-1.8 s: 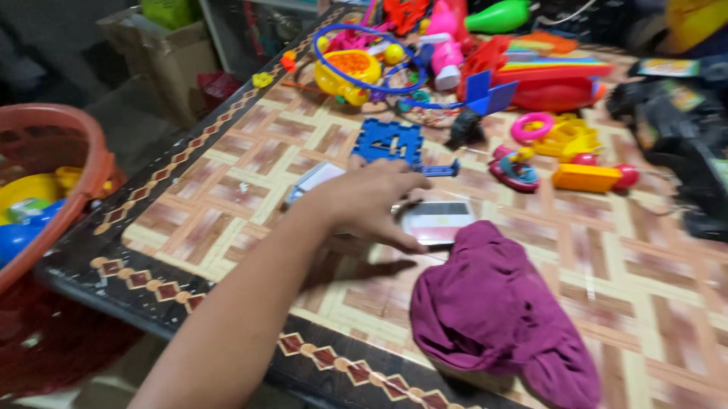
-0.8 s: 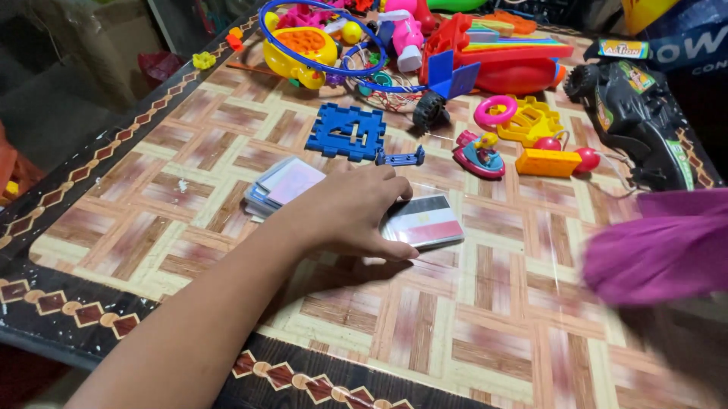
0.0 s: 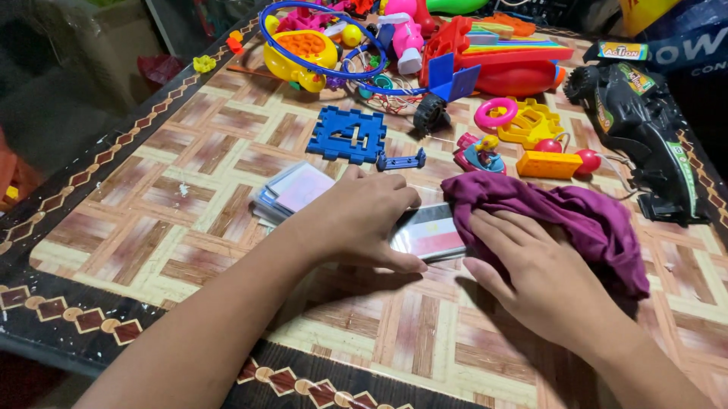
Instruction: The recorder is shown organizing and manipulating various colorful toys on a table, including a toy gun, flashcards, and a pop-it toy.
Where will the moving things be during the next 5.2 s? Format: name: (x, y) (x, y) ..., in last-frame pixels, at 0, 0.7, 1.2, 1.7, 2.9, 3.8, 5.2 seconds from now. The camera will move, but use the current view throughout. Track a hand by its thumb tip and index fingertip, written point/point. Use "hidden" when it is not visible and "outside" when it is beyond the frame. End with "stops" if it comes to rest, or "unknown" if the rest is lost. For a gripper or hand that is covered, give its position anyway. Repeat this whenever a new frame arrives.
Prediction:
purple cloth: (552, 222) (540, 217) (542, 214) (545, 232) (537, 231) (535, 232) (527, 227)
left hand: (417, 276)/(404, 216) (419, 277)/(411, 216) (411, 276)/(412, 214) (415, 272)/(418, 212) (427, 270)/(448, 165) (432, 279)/(454, 179) (428, 269)/(445, 183)
right hand: (461, 275)/(460, 219) (462, 276)/(463, 224) (485, 254)/(481, 230) (448, 288)/(446, 233) (468, 271)/(468, 243) (459, 273)/(451, 238) (461, 276)/(461, 251)

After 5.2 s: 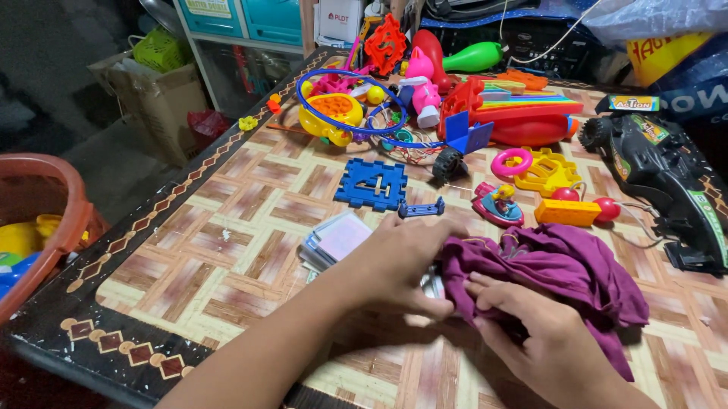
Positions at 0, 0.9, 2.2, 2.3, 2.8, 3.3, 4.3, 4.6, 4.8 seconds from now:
purple cloth: (546, 273) (557, 274) (562, 269) (562, 269) (560, 268) (558, 266) (568, 277) stops
ring-bound flashcards with Egypt flag card: (432, 284) (456, 282) (465, 272) (464, 270) (463, 276) (469, 267) (436, 227) (437, 222) (405, 215)
left hand: (451, 312)/(465, 229) (447, 313)/(458, 236) (444, 302)/(453, 228) (443, 299)/(451, 224) (446, 305)/(455, 239) (446, 276)/(450, 229) (409, 254)/(387, 252) (421, 245)/(409, 247) (391, 223)/(386, 244)
right hand: (484, 321)/(483, 295) (498, 317)/(512, 298) (521, 291)/(536, 286) (521, 292)/(534, 287) (508, 297)/(522, 280) (528, 291)/(536, 279) (495, 330)/(503, 306) (494, 331)/(500, 306) (493, 334)/(497, 304)

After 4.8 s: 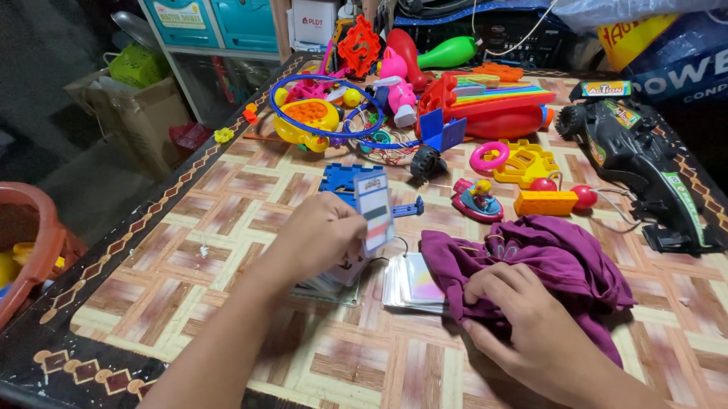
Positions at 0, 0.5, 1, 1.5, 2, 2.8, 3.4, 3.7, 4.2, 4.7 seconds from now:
ring-bound flashcards with Egypt flag card: (371, 218) (350, 229) (369, 229) stops
yellow duck pop-it toy: (305, 122) (305, 122) (305, 122) (309, 114) (291, 113) (568, 262) (506, 239) (501, 241) (507, 248) (506, 255)
left hand: (362, 227)/(359, 248) (325, 211)/(305, 239) (309, 179)/(301, 195) (323, 135)/(269, 118) (262, 96)/(256, 106) (470, 222)/(493, 196) (473, 262)/(462, 187) (470, 260)/(463, 190) (473, 266)/(471, 194) (482, 279)/(474, 197)
right hand: (470, 330)/(472, 300) (467, 332)/(467, 297) (464, 326)/(462, 299) (454, 316)/(456, 293) (461, 333)/(463, 296) (596, 240)/(509, 244) (532, 267)/(504, 215) (521, 265)/(500, 223) (534, 259)/(503, 224) (532, 255)/(503, 230)

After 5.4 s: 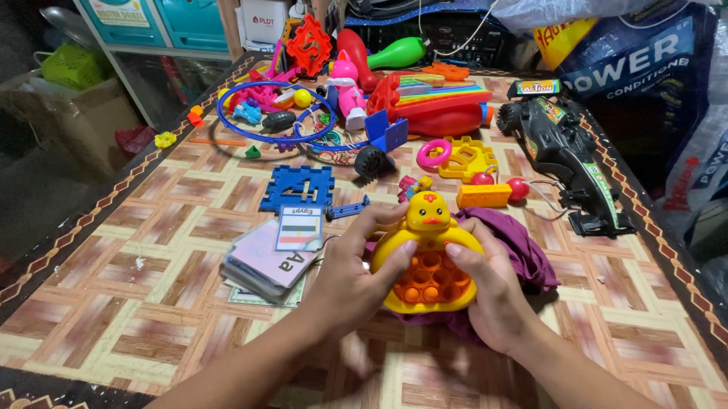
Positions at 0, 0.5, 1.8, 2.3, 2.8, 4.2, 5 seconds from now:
left hand: (413, 252)/(409, 212) (401, 243)/(398, 210) (411, 289)/(410, 202) (416, 265)/(404, 210) (413, 250)/(400, 218) (396, 265)/(400, 231) (400, 269)/(403, 233)
right hand: (455, 247)/(451, 241) (446, 256)/(435, 236) (428, 285)/(435, 229) (432, 281)/(431, 235) (429, 288)/(431, 235) (455, 264)/(434, 232) (451, 251)/(432, 232)

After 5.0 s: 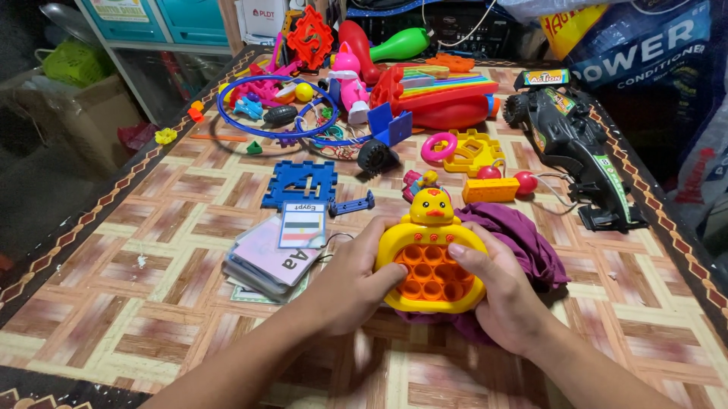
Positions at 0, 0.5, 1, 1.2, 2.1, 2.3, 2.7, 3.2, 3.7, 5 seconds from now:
left hand: (402, 266)/(405, 228) (402, 265)/(404, 224) (391, 217)/(405, 230) (393, 216)/(409, 226) (414, 250)/(405, 234) (415, 253)/(405, 234) (408, 256)/(406, 232) (417, 272)/(402, 224) (427, 295)/(410, 222) (390, 229)/(405, 232)
right hand: (455, 247)/(434, 227) (451, 248)/(432, 224) (486, 223)/(427, 229) (487, 222)/(432, 225) (458, 253)/(436, 226) (459, 253)/(437, 226) (450, 265)/(438, 228) (455, 272)/(439, 224) (439, 261)/(436, 231) (476, 232)/(432, 231)

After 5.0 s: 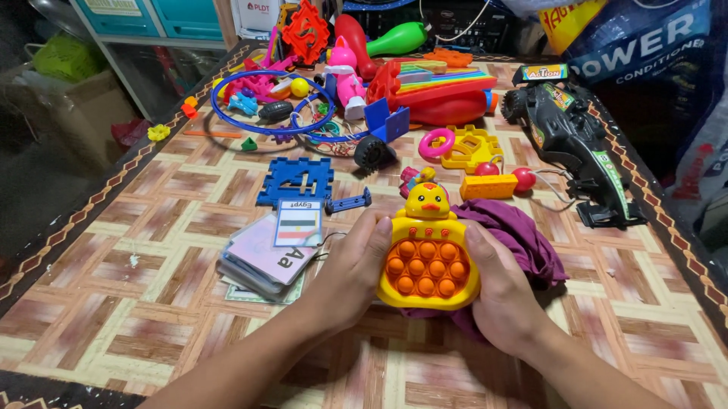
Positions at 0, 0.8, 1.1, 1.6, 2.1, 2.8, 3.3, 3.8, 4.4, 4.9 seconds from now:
yellow duck pop-it toy: (428, 253) (430, 258) (423, 261) (426, 258) (425, 257) (430, 239) (428, 237) (427, 245) stops
left hand: (388, 223)/(403, 226) (392, 277)/(417, 263) (393, 282)/(414, 241) (416, 246)/(410, 216) (406, 236)/(410, 220) (397, 236)/(410, 208) (398, 235)/(407, 211) (408, 239)/(409, 220) (422, 269)/(412, 220) (426, 275)/(411, 215)
right hand: (474, 225)/(430, 225) (432, 300)/(496, 237) (447, 297)/(473, 228) (470, 243)/(433, 232) (468, 240)/(436, 235) (470, 234)/(444, 216) (460, 249)/(444, 214) (445, 252)/(439, 221) (445, 261)/(442, 218) (440, 268)/(442, 219)

